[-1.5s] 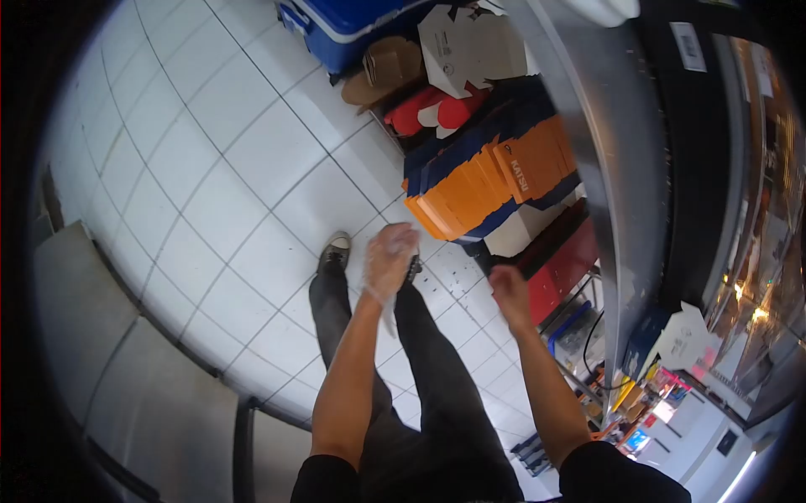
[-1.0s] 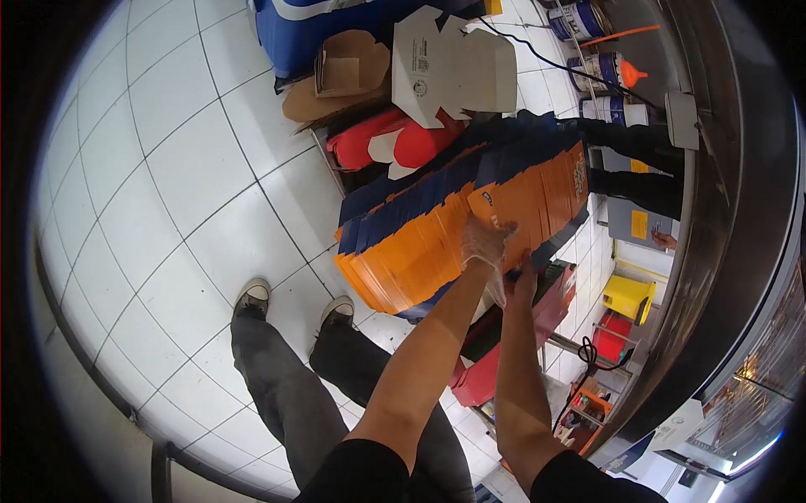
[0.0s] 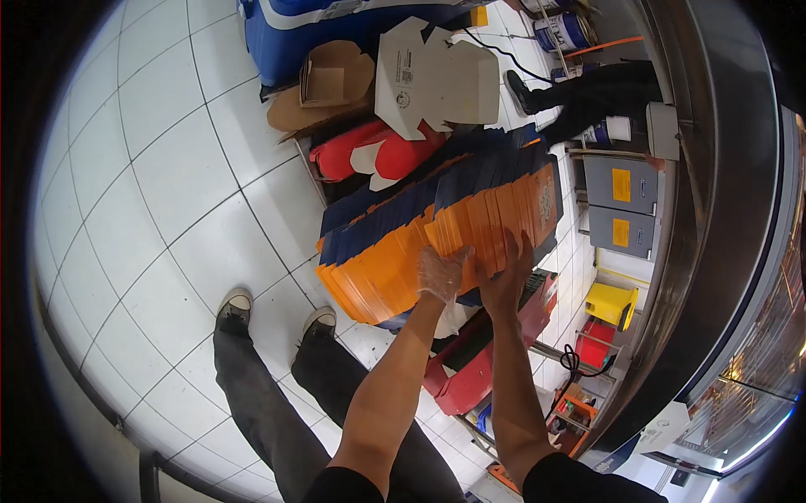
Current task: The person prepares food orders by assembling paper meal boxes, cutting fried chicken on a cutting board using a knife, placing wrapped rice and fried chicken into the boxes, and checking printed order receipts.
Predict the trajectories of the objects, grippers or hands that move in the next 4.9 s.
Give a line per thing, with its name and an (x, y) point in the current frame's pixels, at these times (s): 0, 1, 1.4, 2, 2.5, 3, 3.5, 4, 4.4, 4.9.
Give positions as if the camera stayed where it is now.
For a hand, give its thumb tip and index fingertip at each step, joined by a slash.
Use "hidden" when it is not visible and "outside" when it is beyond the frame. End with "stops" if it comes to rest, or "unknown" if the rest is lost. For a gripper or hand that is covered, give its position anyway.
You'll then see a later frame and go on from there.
small stack of orange and navy meal boxes: hidden (470, 218) (476, 223) (486, 231) (473, 243) (429, 290) (388, 333) hidden hidden hidden
large stack of orange and navy meal boxes: (494, 214) (528, 200) (537, 211) (544, 204) (544, 204) (507, 203) hidden hidden hidden hidden
left hand: (471, 249)/(452, 255) (472, 235)/(455, 244) (471, 246)/(454, 256) (492, 208)/(496, 169) (456, 227)/(467, 200) (415, 282)/(398, 261) (373, 365)/(338, 354) unknown
right hand: (477, 265)/(503, 233) (493, 242)/(505, 215) (501, 249)/(508, 231) (513, 256)/(515, 246) (497, 249)/(512, 228) (488, 236)/(499, 217) (449, 326)/(445, 321) outside/(372, 448) unknown

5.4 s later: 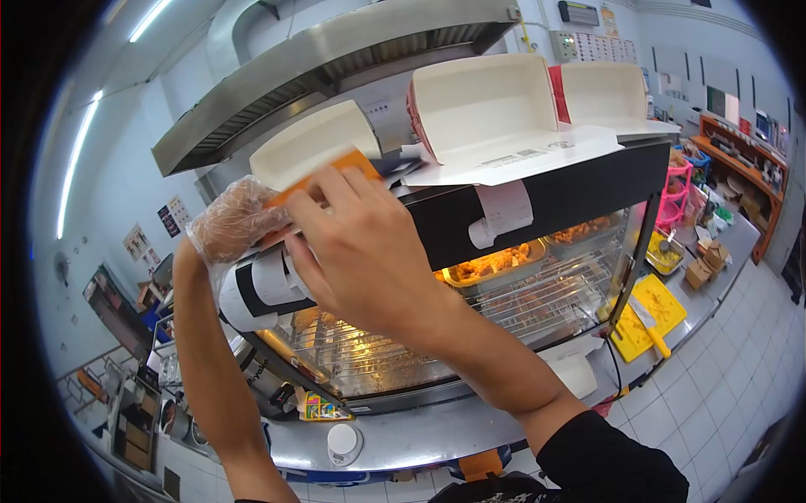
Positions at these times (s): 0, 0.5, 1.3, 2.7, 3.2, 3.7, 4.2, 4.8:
small stack of orange and navy meal boxes: (315, 151) (311, 158) (304, 169) stops
orange and navy paper meal box: (325, 177) (263, 146) (476, 400) stops
left hand: (291, 211)/(289, 215) (187, 231)/(189, 194) (422, 434)/(415, 433) (184, 400)/(180, 396) (232, 490)/(233, 491) (243, 453)/(243, 456) (236, 452)/(240, 449) (279, 462)/(281, 461)
right hand: (300, 241)/(299, 215) (301, 224)/(305, 225) (489, 402)/(488, 396) (226, 450)/(224, 442) (240, 497)/(241, 492) (265, 488)/(268, 486) (240, 470)/(234, 454) (238, 467)/(235, 457)

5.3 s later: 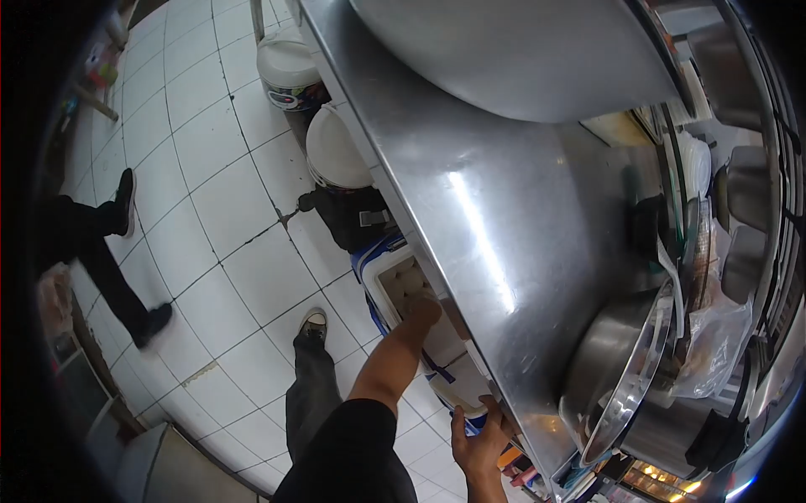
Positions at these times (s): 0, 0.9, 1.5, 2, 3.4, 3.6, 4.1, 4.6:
blue cooler lid: (463, 384) (453, 398) (385, 298) (385, 298) hidden hidden hidden hidden
wrapped rice ball: hidden hidden (296, 435) outside (573, 500) outside stops
wrapped rice ball: hidden hidden (320, 492) outside (586, 500) stops
sliding glass warmer door: (646, 484) (646, 484) (646, 484) (646, 484) outside outside outside outside
left hand: (434, 309)/(425, 289) (441, 295)/(423, 265) outside/(325, 466) outside outside outside (681, 478)/(689, 470) (686, 469)/(698, 464)
right hand: (458, 415)/(485, 399) (456, 410)/(466, 399) (425, 453)/(427, 423) outside outside outside outside outside

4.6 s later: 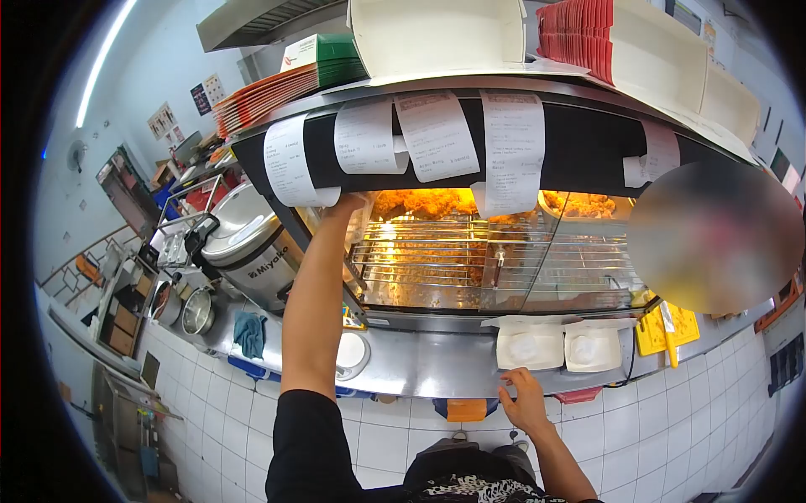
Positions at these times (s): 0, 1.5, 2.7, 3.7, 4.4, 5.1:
fried chicken cutlet: hidden (384, 398) (677, 306) (667, 316) stops
yellow-handled knife: (669, 334) (669, 334) (698, 322) (685, 311) (682, 308) (692, 293)
left hand: (374, 181)/(370, 156) (371, 383)/(383, 382) (685, 312)/(677, 288) (680, 283)/(673, 276) (663, 285)/(659, 279) (673, 279)/(666, 274)
right hand: (500, 392)/(503, 381) (469, 324)/(478, 307) (698, 347)/(697, 341) (691, 326)/(690, 323) (688, 322)/(686, 319) (702, 312)/(701, 311)

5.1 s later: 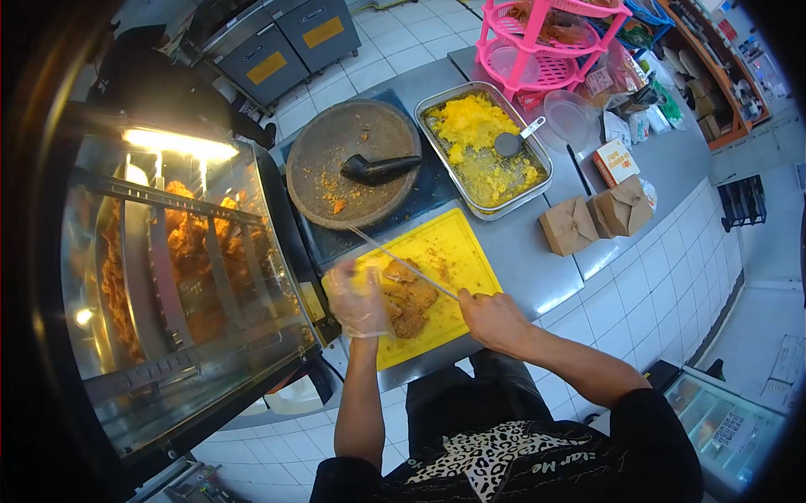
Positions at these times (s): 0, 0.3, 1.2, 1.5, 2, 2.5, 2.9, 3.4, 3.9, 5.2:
fried chicken cutlet: (408, 299) (409, 300) (403, 301) (403, 301) (403, 301) (403, 301) (403, 301) (403, 301) (412, 309) (406, 334)
yellow-handled knife: (429, 282) (429, 286) (421, 295) (415, 327) (407, 343) (410, 375) (413, 368) (455, 365) (472, 355) (468, 385)
left hand: (368, 266)/(352, 260) (411, 281)/(389, 264) (389, 276)/(377, 247) (380, 301)/(355, 268) (379, 313)/(354, 290) (376, 329)/(346, 304) (377, 323)/(348, 304) (361, 338)/(365, 305) (392, 308)/(422, 273) (307, 386)/(281, 378)
right hand: (468, 311)/(471, 304) (462, 319)/(469, 317) (452, 319)/(452, 312) (453, 338)/(452, 331) (441, 344)/(442, 338) (442, 358)/(442, 350) (437, 349)/(436, 342) (461, 351)/(469, 349) (473, 368)/(475, 373) (484, 373)/(486, 376)

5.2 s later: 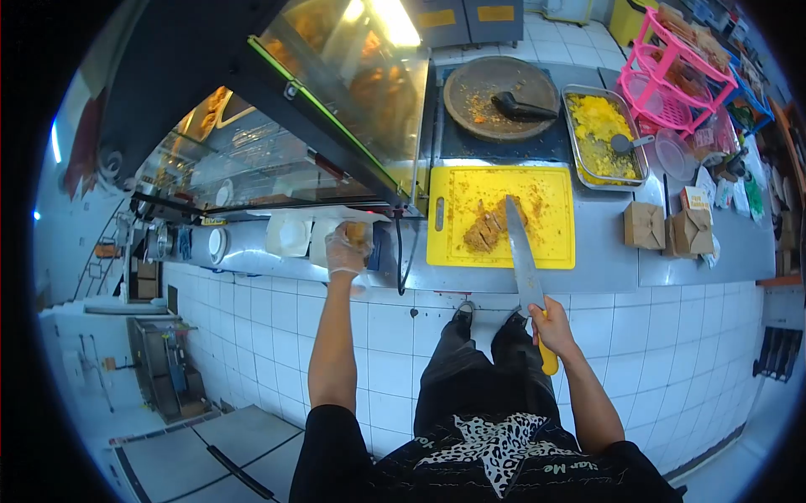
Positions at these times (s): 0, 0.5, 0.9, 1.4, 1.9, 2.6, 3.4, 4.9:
fried chicken cutlet: (491, 225) (491, 225) (508, 216) (499, 200) (289, 253) (286, 231) hidden (105, 293)
yellow-handled knife: (529, 279) (529, 286) (527, 320) (534, 311) (494, 258) (458, 237) (301, 311) hidden
left hand: (363, 246)/(345, 225) (460, 263)/(489, 217) (497, 249)/(529, 215) (517, 213)/(507, 196) (302, 248)/(297, 246) (286, 239)/(282, 227) (249, 229)/(273, 212) (79, 166)/(81, 153)
right hand: (531, 306)/(530, 313) (522, 315)/(518, 322) (511, 346)/(506, 351) (527, 338)/(524, 343) (513, 278)/(513, 286) (475, 257)/(488, 257) (247, 289)/(245, 269) (70, 231)/(67, 220)

